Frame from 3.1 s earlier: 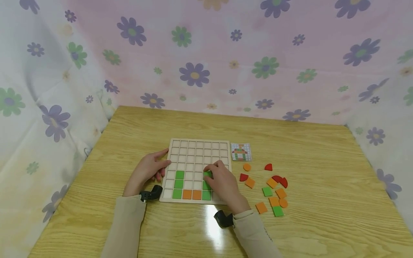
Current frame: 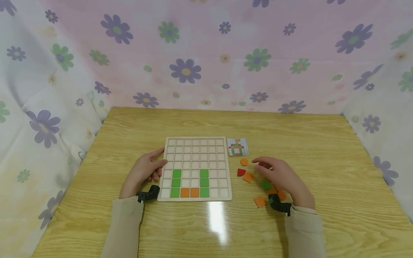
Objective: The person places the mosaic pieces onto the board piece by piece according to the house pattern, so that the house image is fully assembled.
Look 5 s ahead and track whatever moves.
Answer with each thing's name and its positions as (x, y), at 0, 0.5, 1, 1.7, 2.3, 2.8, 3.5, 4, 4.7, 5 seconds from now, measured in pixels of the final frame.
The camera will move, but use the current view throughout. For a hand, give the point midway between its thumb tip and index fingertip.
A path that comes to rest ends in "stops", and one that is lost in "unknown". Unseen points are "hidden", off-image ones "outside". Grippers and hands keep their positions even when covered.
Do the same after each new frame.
orange square tile: (269, 177) (269, 177) (269, 177) (268, 175) (266, 176) (263, 166) (238, 163) (215, 171) (194, 171) (187, 169)
right hand: (257, 166) (270, 168) (274, 174) (272, 176) (272, 176) (268, 168) (240, 163) (217, 170) (197, 171) (190, 169)

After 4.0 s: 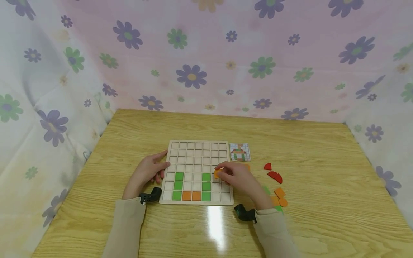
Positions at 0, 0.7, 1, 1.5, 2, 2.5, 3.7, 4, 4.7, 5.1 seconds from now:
orange square tile: (217, 174) (197, 174) (190, 172) (184, 167) (183, 166) stops
right hand: (220, 173) (200, 174) (192, 171) (186, 167) (185, 166) (184, 167) (193, 175) (198, 177) (228, 176) (248, 177)

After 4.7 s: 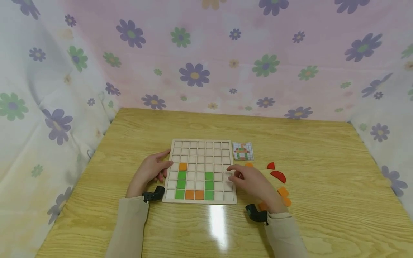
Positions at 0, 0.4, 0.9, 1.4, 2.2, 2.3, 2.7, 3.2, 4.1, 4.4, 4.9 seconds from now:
orange square tile: (252, 182) (252, 182) (252, 181) (252, 180) (249, 173) (247, 173) (237, 171) (227, 168) (207, 166) (199, 165) (195, 167)
right hand: (232, 175) (251, 177) (255, 181) (255, 181) (249, 174) (247, 174) (239, 172) (230, 169) (209, 166) (202, 166) (199, 168)

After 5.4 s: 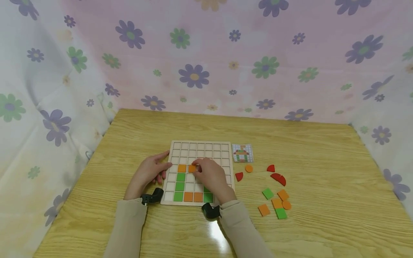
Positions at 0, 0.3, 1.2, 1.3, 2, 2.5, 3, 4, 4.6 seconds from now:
orange square tile: (264, 210) (264, 210) (264, 210) (264, 210) (264, 210) (264, 210) (264, 210) (265, 203) (251, 190)
right hand: (196, 170) (195, 170) (198, 175) (201, 175) (232, 186) (256, 200) (262, 208) (266, 205) (252, 194)

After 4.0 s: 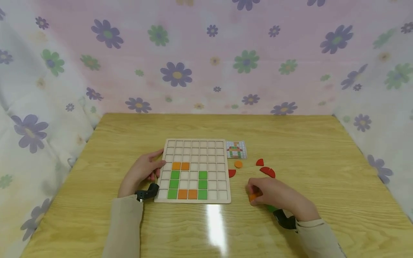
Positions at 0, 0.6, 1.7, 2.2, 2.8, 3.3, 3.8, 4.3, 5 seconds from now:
orange square tile: (253, 197) (239, 186) (207, 167) (196, 163) (193, 166) stops
right hand: (255, 200) (240, 189) (209, 167) (198, 164) (196, 167) (196, 168) (196, 168) (196, 168) (208, 179)

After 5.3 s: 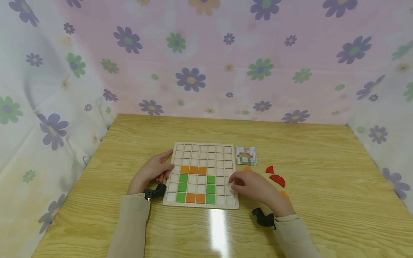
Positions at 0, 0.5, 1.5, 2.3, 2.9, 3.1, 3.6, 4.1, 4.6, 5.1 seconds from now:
orange square tile: (285, 195) (285, 195) (285, 195) (267, 192) (263, 187) (261, 185) (260, 185) (259, 186) (256, 180) (249, 175)
right hand: (235, 187) (261, 182) (282, 192) (272, 192) (269, 189) (267, 187) (266, 186) (265, 187) (260, 179) (251, 175)

